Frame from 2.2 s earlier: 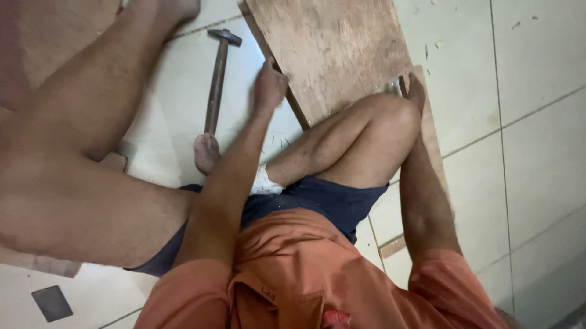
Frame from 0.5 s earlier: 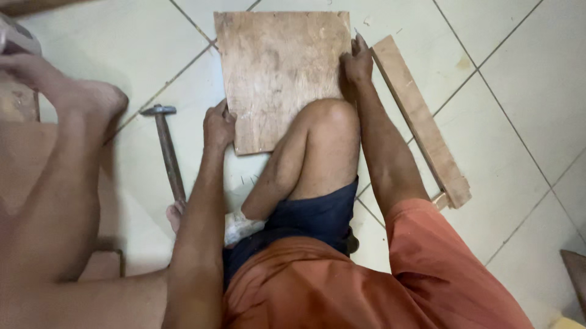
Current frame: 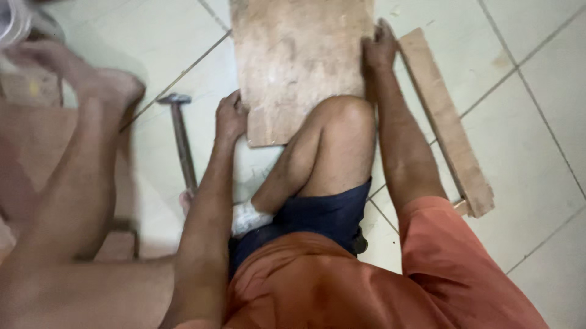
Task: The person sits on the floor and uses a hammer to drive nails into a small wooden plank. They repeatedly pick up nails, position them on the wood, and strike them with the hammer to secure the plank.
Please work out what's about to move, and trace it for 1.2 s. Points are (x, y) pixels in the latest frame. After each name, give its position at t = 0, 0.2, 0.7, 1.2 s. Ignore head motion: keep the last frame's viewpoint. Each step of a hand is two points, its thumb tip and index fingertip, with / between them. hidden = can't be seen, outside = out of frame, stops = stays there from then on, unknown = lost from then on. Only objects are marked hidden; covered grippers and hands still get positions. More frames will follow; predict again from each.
plywood board: (304, 66) (303, 75) (291, 98) (291, 98)
left hand: (251, 94)/(245, 73) (253, 97)/(248, 95) (250, 167)/(251, 166) (255, 159)/(255, 162)
right hand: (358, 27)/(381, 1) (363, 40)/(385, 16) (369, 62)/(384, 38) (290, 115)/(284, 98)

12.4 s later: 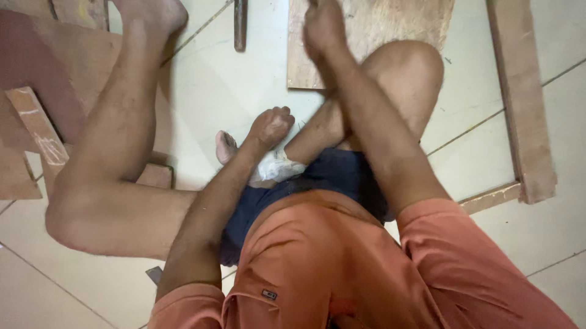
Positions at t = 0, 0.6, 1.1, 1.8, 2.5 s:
left hand: (289, 121)/(290, 123) (288, 119)/(286, 120) (280, 110)/(276, 108) (287, 63)/(287, 57) (288, 57)/(287, 40)

